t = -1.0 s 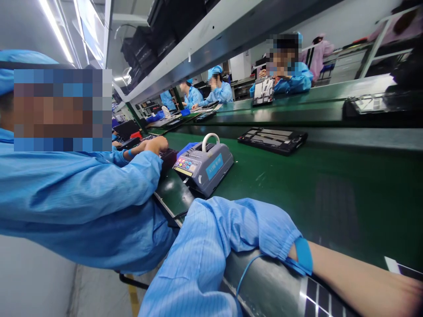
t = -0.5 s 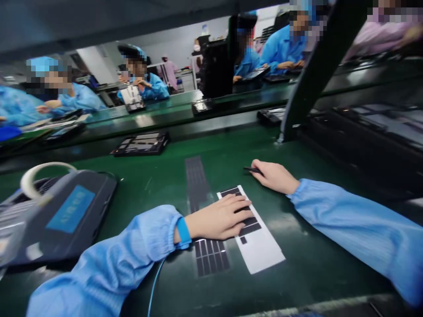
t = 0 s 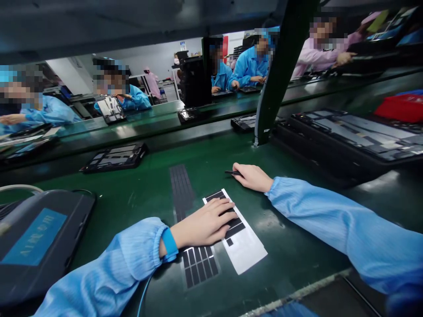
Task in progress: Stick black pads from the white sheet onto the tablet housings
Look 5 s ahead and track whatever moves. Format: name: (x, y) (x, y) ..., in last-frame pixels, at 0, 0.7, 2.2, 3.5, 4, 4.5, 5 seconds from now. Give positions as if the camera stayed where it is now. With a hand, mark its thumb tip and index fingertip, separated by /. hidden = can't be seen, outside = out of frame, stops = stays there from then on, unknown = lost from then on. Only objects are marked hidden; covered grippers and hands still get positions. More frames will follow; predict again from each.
black tweezers: (233, 173) (233, 172) hidden hidden hidden hidden (397, 202)
black tablet housing: (246, 123) (246, 123) (232, 125) (238, 120) (233, 122) (234, 162) (248, 202)
right hand: (235, 175)/(235, 173) (236, 175)/(235, 173) (215, 138)/(217, 131) (246, 123)/(241, 129) (239, 124)/(236, 128) (272, 160)/(277, 161) (346, 198)/(330, 210)

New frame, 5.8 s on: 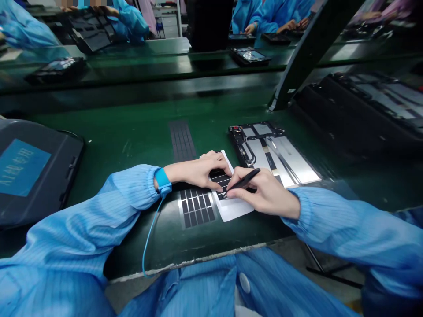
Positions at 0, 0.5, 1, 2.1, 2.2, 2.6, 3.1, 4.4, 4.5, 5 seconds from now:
black tweezers: (243, 181) (288, 142) (281, 146) (208, 166) (209, 164) (209, 160) (284, 103) (258, 131) stops
left hand: (224, 191)/(231, 178) (236, 161)/(238, 159) (233, 167)/(242, 163) (197, 182)/(194, 172) (198, 184)/(194, 172) (200, 181)/(198, 171) unknown
right hand: (227, 195)/(231, 195) (263, 141)/(272, 152) (259, 149)/(267, 158) (197, 174)/(200, 175) (197, 173)/(202, 175) (194, 173)/(199, 175) (260, 119)/(267, 128) (249, 132)/(255, 142) stops

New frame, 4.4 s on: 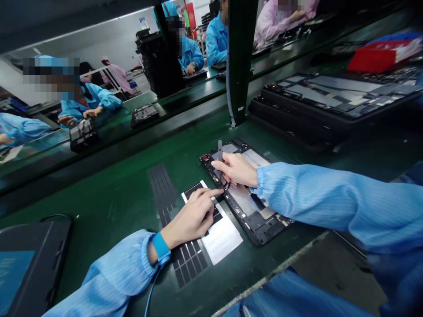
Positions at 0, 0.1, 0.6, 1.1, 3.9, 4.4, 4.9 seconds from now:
black tweezers: (220, 158) (220, 159) (220, 159) (221, 156) hidden (235, 149) (234, 149)
black tablet housing: (247, 191) (247, 191) (247, 191) (247, 191) (139, 157) (141, 152) (143, 148)
left hand: (209, 212)/(213, 217) (209, 212)/(213, 218) (209, 213)/(213, 218) (212, 215)/(219, 218) (126, 157)/(125, 160) (130, 152)/(131, 154) (135, 146)/(139, 147)

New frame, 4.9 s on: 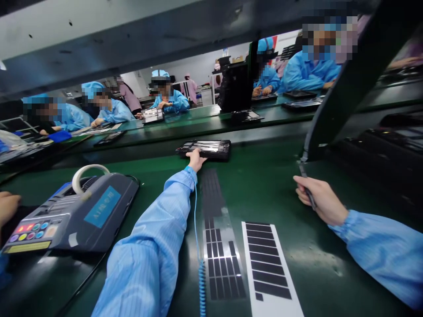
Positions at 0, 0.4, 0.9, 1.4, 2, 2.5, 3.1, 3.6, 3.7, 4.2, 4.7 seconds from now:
black tweezers: (307, 185) (302, 183) (272, 180) (266, 186) stops
black tablet housing: (206, 150) (214, 146) (226, 149) stops
left hand: (198, 146)/(199, 147) (217, 141)/(218, 143) (256, 252)/(268, 247) (250, 241)/(275, 247) (254, 242)/(270, 237) stops
right hand: (292, 176)/(304, 189) (289, 176)/(296, 189) (269, 185)/(275, 192) (265, 191)/(271, 195) stops

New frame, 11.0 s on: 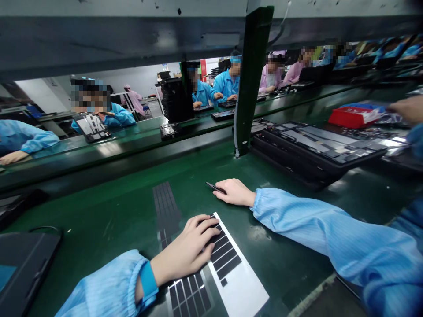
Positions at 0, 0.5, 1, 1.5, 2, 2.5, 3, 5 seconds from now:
black tablet housing: (259, 126) (259, 126) (259, 126) (259, 126) (259, 126) (259, 126) (259, 126) (220, 136)
left hand: (211, 245)/(223, 235) (211, 244)/(223, 235) (213, 245)/(222, 238) (226, 234)/(224, 227) (227, 235)/(226, 227) (227, 235)/(225, 227) (226, 233)/(221, 229) (226, 233)/(219, 230)

